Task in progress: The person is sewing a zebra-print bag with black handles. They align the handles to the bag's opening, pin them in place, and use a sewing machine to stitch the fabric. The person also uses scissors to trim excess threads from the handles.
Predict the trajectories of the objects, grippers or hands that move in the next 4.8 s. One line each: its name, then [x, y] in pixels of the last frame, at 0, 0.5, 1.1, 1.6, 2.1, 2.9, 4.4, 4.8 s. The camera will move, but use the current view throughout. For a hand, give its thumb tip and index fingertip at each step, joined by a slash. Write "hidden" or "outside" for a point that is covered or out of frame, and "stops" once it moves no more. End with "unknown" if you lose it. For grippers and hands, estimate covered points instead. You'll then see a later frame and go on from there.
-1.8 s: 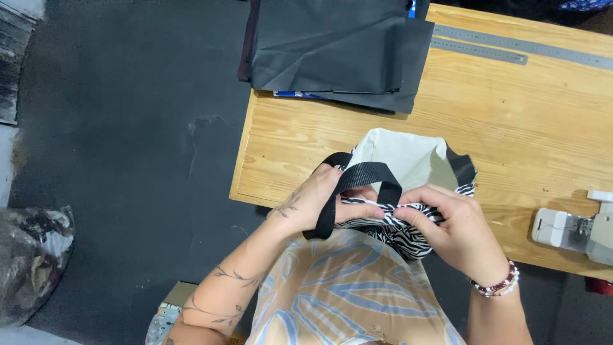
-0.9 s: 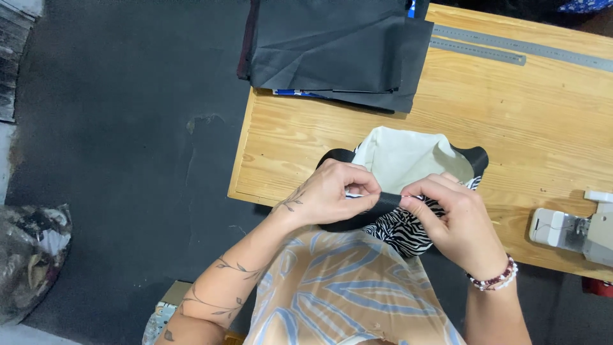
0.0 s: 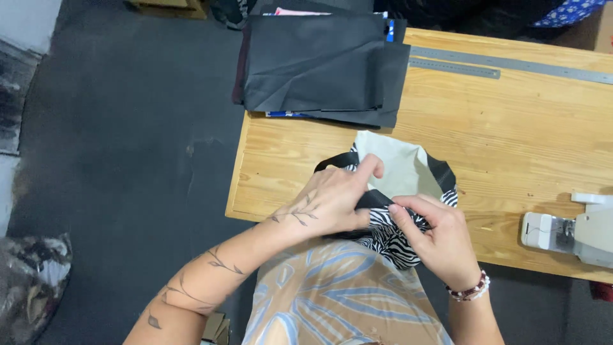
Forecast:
left hand: [368, 211]/[375, 178] [420, 61]/[411, 72] [385, 210]/[387, 203] [385, 213]/[386, 204] [391, 200]/[387, 187] [386, 189]/[382, 185] [377, 193]/[376, 190] [379, 195]/[378, 193]
right hand: [393, 210]/[390, 207] [398, 219]/[397, 217] [407, 206]/[401, 209] [408, 205]/[402, 207] [405, 205]/[400, 205] [466, 197]/[474, 193] [474, 219]/[480, 217] [464, 203]/[468, 200]

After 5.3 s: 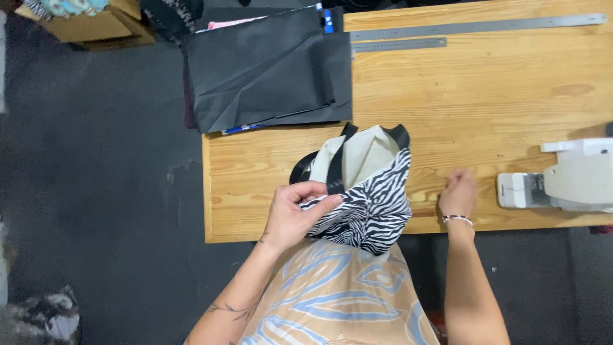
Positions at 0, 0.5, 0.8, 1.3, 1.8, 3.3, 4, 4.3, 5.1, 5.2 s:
zebra-print bag with black handles: [364, 190] [352, 187] stops
left hand: [339, 199]/[334, 193] [338, 198]/[331, 202] [337, 198]/[329, 200] [335, 197]/[331, 192] [337, 196]/[335, 190] [332, 195]/[331, 189] [337, 197]/[337, 191] [333, 208]/[338, 194] [336, 214]/[341, 201] [335, 216]/[339, 204]
right hand: [453, 180]/[453, 180] [369, 194]/[372, 192] [354, 193]/[357, 191] [350, 191]/[354, 190] [351, 189]/[352, 193] [350, 190]/[350, 197] [345, 191]/[342, 196] [354, 190]/[351, 188] [349, 197]/[348, 193] [348, 200]/[347, 194]

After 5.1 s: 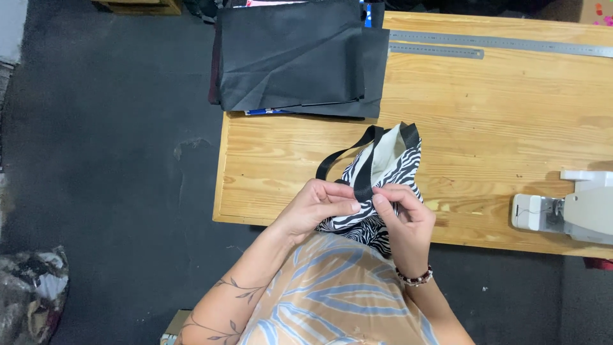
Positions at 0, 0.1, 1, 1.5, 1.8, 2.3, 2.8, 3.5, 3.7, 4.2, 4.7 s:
zebra-print bag with black handles: [378, 180] [378, 181] [381, 190] [443, 243] outside outside outside outside outside outside outside
left hand: [359, 210]/[365, 198] [357, 211]/[362, 200] [372, 218]/[379, 208] [419, 280]/[417, 278] outside outside outside outside outside outside outside
right hand: [376, 194]/[374, 190] [374, 198]/[373, 191] [375, 223]/[388, 187] [414, 288]/[435, 276] outside outside outside outside outside outside outside

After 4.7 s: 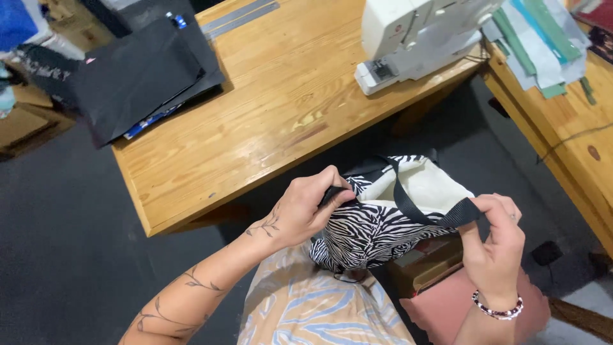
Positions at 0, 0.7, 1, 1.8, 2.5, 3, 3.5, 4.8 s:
zebra-print bag with black handles: [388, 216] [223, 119] [199, 98] [178, 79] [206, 85] [225, 87] [210, 85] [218, 84]
left hand: [352, 196]/[341, 195] [233, 169]/[215, 166] [186, 177]/[192, 157] [72, 48]/[49, 48] [181, 74]/[196, 45] [175, 95]/[183, 94] [191, 94]/[191, 69] [148, 73]/[158, 85]
right hand: [462, 212]/[463, 215] [245, 170]/[252, 166] [205, 158]/[212, 153] [195, 97]/[202, 97] [208, 96]/[210, 99] [262, 83]/[264, 84] [244, 81]/[247, 84] [265, 78]/[269, 80]

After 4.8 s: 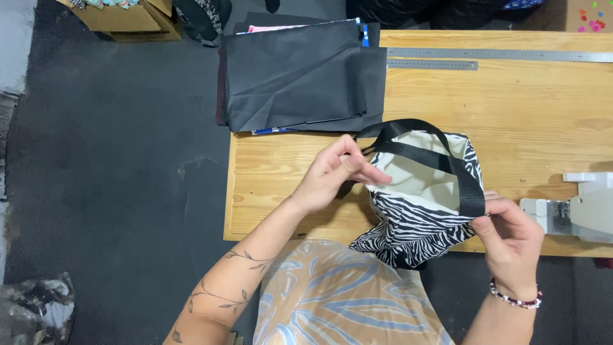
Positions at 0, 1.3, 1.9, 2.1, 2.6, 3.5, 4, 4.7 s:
zebra-print bag with black handles: [421, 199] [433, 177] [434, 200] [429, 199] [423, 200] [419, 200] [466, 222] outside
left hand: [361, 156]/[357, 166] [272, 160]/[271, 145] [419, 206]/[426, 189] [409, 208]/[407, 199] [391, 185]/[391, 191] [377, 169]/[381, 179] [422, 231]/[425, 244] outside
right hand: [474, 216]/[472, 214] [482, 194]/[472, 189] [499, 222]/[480, 213] [494, 216]/[475, 212] [480, 215]/[470, 221] [476, 203]/[467, 202] [529, 234]/[507, 232] outside

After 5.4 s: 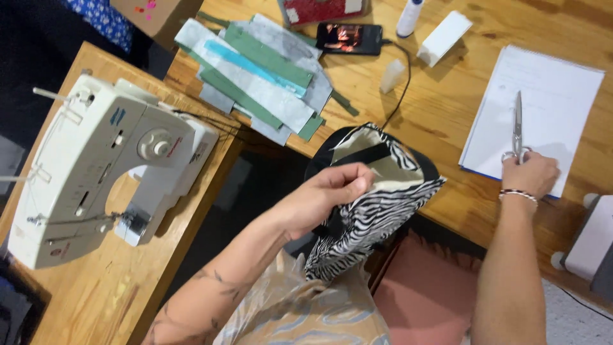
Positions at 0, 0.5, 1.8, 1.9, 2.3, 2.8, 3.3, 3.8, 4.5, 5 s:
zebra-print bag with black handles: [375, 199] [371, 187] [349, 192] [340, 197] [235, 235] outside outside outside outside outside
silver metal scissors: [518, 132] [422, 214] [499, 142] [490, 141] [409, 227] hidden hidden hidden hidden hidden
left hand: [369, 179]/[361, 194] [360, 155]/[364, 167] [325, 158]/[320, 171] [312, 167]/[316, 176] [193, 231]/[204, 233] outside outside outside outside outside
right hand: [515, 157]/[519, 164] [420, 242]/[470, 239] [487, 172]/[493, 178] [463, 159]/[481, 142] [278, 244]/[290, 233] outside outside outside outside outside

